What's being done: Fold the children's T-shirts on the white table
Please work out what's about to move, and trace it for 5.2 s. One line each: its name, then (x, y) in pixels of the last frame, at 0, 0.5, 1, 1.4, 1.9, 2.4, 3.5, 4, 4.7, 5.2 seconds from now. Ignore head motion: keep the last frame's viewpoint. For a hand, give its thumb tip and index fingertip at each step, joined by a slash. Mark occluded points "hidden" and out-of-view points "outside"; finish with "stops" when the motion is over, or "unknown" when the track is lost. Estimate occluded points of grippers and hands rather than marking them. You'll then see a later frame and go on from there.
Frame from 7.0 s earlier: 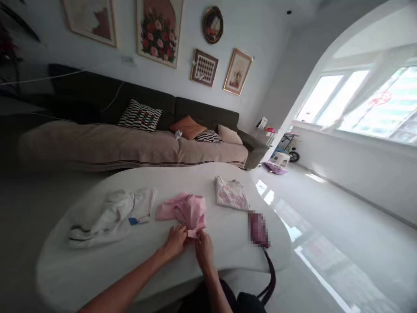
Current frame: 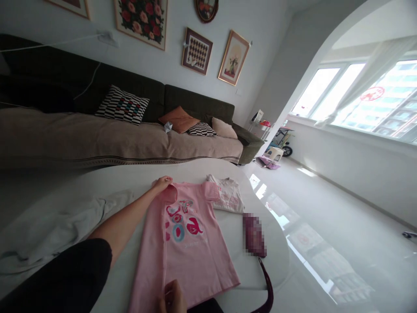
pink children's T-shirt: (186, 243) (186, 244) (181, 238) (182, 228) (184, 229) (183, 228) (169, 235) (173, 244) (173, 241) (168, 233)
left hand: (174, 179)/(174, 179) (160, 205)/(161, 196) (157, 205)/(160, 197) (157, 205)/(159, 197) (157, 207)/(158, 197) (161, 208)/(159, 197) stops

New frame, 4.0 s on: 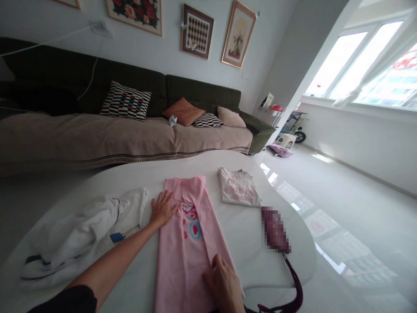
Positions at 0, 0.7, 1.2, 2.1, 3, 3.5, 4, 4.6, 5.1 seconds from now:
pink children's T-shirt: (190, 242) (190, 238) (184, 230) (185, 234) (185, 229) (185, 237) (190, 245) (190, 264) (185, 257)
left hand: (176, 204)/(172, 193) (177, 204)/(173, 193) (177, 204)/(172, 194) (177, 204)/(173, 193) (177, 204)/(173, 193) (177, 204)/(174, 193) (178, 209)/(174, 194) outside/(173, 308) unknown
right hand: (215, 269)/(213, 268) (199, 207)/(198, 208) unknown

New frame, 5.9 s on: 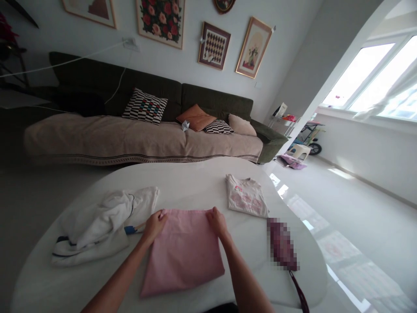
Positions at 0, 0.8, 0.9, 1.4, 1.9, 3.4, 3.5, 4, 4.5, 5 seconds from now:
pink children's T-shirt: (184, 248) (208, 238) (198, 252) (196, 260) (194, 256) (189, 247) (191, 244) (186, 256) (188, 256) (194, 260)
left hand: (169, 214)/(167, 216) (167, 220)/(167, 216) (159, 231)/(163, 227) (202, 262)/(192, 237) (203, 266)/(193, 239) (188, 252)/(183, 232) (188, 250)/(186, 229) (180, 226)/(180, 212) (169, 229)/(170, 216) (172, 244)/(172, 234)
right hand: (210, 213)/(210, 214) (224, 274)/(213, 269) outside/(185, 306) (238, 268)/(233, 261) (232, 251)/(225, 252) (197, 254)/(205, 234) (196, 257)/(205, 237) (197, 253)/(209, 232) (219, 253)/(226, 237) (225, 253)/(222, 257)

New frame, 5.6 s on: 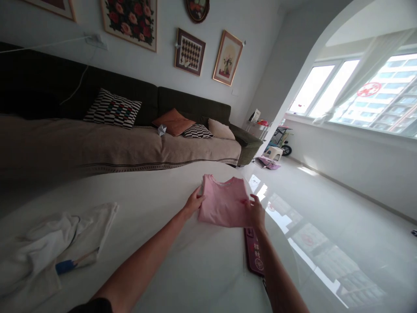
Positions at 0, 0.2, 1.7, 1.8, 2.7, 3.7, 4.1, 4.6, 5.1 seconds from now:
pink children's T-shirt: (225, 202) (218, 202) (218, 215) (218, 215) (218, 215) (218, 215) (218, 215) (218, 215) hidden
white number 7 T-shirt with navy trim: (33, 256) (33, 256) hidden hidden (173, 241) (167, 274) (183, 290) (213, 279) (220, 212)
left hand: (205, 199)/(200, 190) (193, 205)/(187, 195) unknown
right hand: (247, 204)/(249, 198) (227, 210)/(230, 200) outside/(199, 283) outside/(199, 283) (226, 249)/(223, 243) outside outside (282, 254)/(259, 220) (358, 148)/(359, 177)

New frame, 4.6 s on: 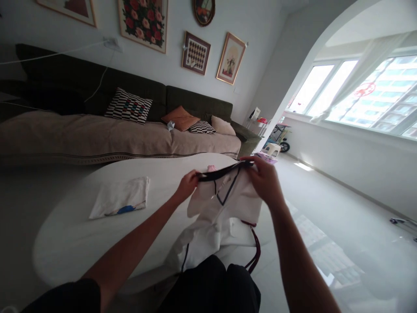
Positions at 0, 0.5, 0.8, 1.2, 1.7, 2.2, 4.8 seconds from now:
white number 7 T-shirt with navy trim: (218, 213) (225, 175) (228, 173) (221, 191) (210, 167) (197, 188) (192, 197)
left hand: (202, 176)/(205, 179) (193, 154)/(195, 144) (185, 140)/(184, 140) (187, 143)/(186, 140) (171, 116)/(170, 115) (148, 139)/(145, 142) unknown
right hand: (247, 168)/(241, 161) (270, 131)/(278, 143) (267, 130)/(277, 143) (271, 142)/(282, 154) (275, 149)/(278, 155) (272, 166)/(275, 172) (283, 186)/(281, 187)

